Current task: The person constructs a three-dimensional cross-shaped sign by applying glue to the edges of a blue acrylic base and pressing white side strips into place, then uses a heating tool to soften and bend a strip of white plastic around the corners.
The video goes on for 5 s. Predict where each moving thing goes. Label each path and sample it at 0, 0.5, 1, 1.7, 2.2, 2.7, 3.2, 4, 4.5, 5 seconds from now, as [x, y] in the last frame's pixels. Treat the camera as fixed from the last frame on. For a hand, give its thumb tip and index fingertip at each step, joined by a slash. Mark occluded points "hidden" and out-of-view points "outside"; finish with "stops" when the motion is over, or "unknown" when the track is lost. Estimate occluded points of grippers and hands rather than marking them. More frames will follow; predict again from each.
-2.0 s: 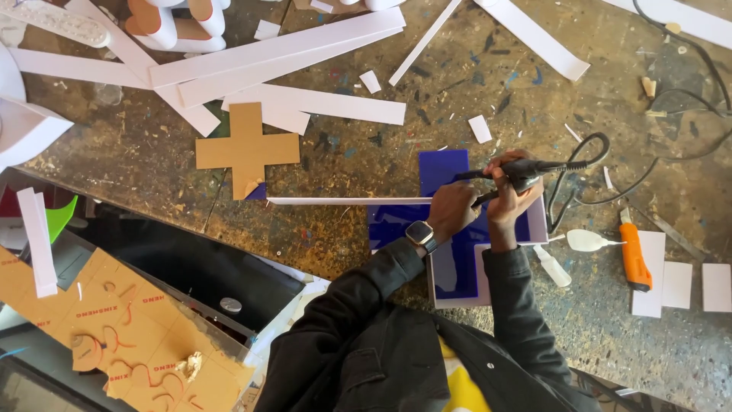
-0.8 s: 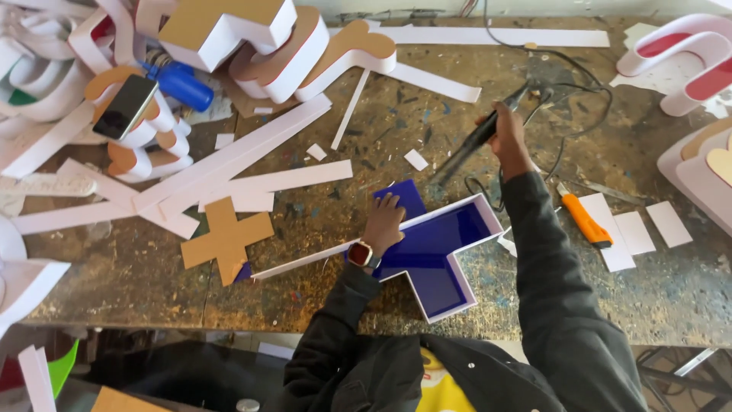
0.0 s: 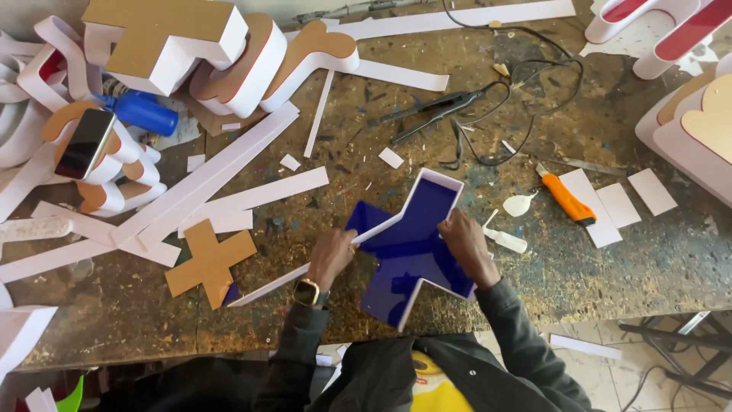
blue acrylic cross with white sides: [412, 248] [419, 242] [426, 223] [424, 208] [422, 205] [424, 205] [425, 205] [427, 207] [426, 209] [437, 215]
long white plastic side strip: [315, 267] [316, 286] [318, 271] [330, 283] [332, 281] [331, 279] [331, 279] [335, 286] [332, 282] [329, 281]
left hand: [354, 249]/[354, 244] [354, 259]/[360, 250] [358, 252]/[364, 246] [366, 262]/[364, 255] [364, 262]/[361, 259] [365, 254]/[361, 261] [365, 259]/[362, 258] [368, 265]/[366, 262] [365, 262]/[362, 258] [367, 264]/[363, 256]
right hand: [441, 223]/[450, 229] [430, 206]/[436, 203] [424, 191]/[425, 185] [406, 218]/[415, 232] [397, 210]/[407, 222] [399, 210]/[406, 221] [398, 211]/[405, 223] [401, 210]/[408, 223] [401, 213]/[407, 223] [406, 207]/[404, 216]

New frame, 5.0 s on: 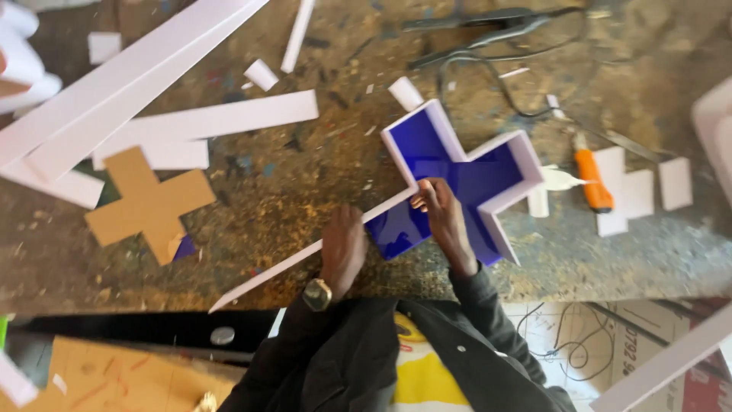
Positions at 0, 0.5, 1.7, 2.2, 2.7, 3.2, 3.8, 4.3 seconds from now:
rounded white glue bottle: [557, 180] [559, 177] [444, 223] [445, 226] [437, 230] [425, 236] [431, 231] [432, 232]
right hand: [424, 179]/[416, 186] [542, 178]/[559, 191] [429, 221]/[436, 225] [428, 225]/[436, 228] [423, 228]/[431, 232] [409, 235]/[419, 239] [415, 229]/[425, 233] [417, 229]/[427, 234]

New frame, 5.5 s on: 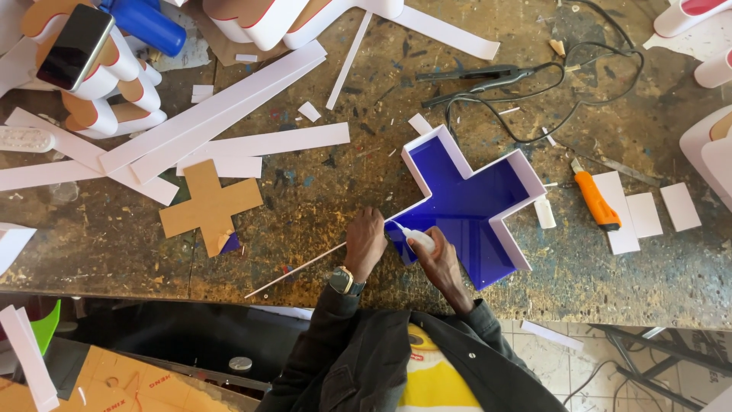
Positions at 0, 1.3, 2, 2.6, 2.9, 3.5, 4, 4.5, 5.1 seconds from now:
rounded white glue bottle: [420, 240] [573, 215] stops
slim white bottle with nozzle: [544, 213] [544, 213] [467, 240] [441, 248] [489, 238] [548, 250] [541, 262] stops
right hand: [410, 241]/[421, 250] [532, 211]/[547, 207] [473, 222]/[459, 247] [439, 235]/[434, 259] [503, 232]/[484, 233] [549, 246]/[563, 239] [424, 249]/[430, 220] [392, 293]/[382, 274] [474, 175]/[484, 175]

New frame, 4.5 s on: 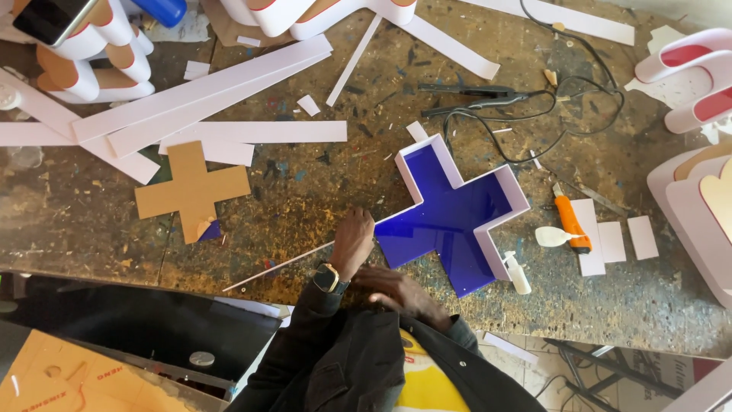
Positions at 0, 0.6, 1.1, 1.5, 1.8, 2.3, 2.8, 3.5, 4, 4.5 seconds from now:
black corded heating tongs: [476, 96] [476, 96] [464, 94] [488, 99] [482, 179] [402, 234] [372, 229] [352, 222] [361, 218] [361, 219]
left hand: [367, 234]/[363, 227] [367, 233]/[362, 226] [365, 228]/[364, 218] [367, 230]/[364, 224] [370, 233]/[366, 235] [358, 235]/[358, 239] [356, 236]/[360, 241] [352, 237]/[356, 243] [365, 235]/[368, 234] [363, 237]/[367, 231]
right hand: [375, 299]/[366, 279] [468, 190]/[476, 191] [474, 66]/[478, 79] [518, 74]/[490, 88] [488, 163]/[486, 139] [402, 236]/[396, 218] [375, 226]/[378, 212] [354, 220]/[357, 198] [363, 218]/[367, 195] [365, 219]/[370, 198]

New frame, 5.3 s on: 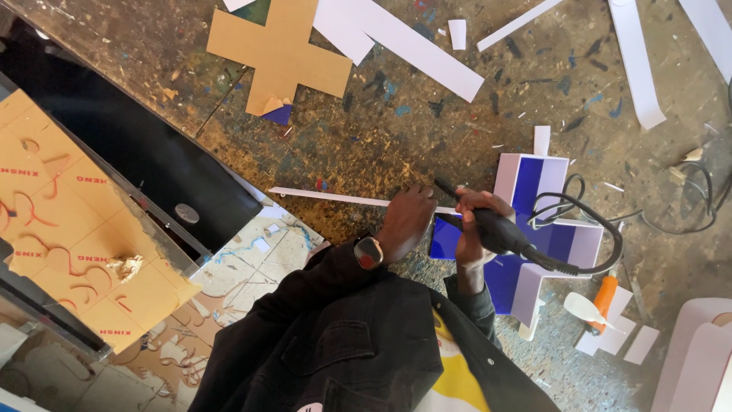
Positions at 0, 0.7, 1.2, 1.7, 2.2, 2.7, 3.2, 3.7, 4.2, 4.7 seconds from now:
left hand: [425, 211]/[430, 211] [425, 210]/[428, 211] [424, 211]/[428, 213] [426, 210]/[429, 212] [426, 211]/[431, 212] [427, 212]/[433, 211] [435, 212]/[438, 212] [433, 213]/[439, 211] [437, 211]/[439, 211] [440, 219]/[439, 215]

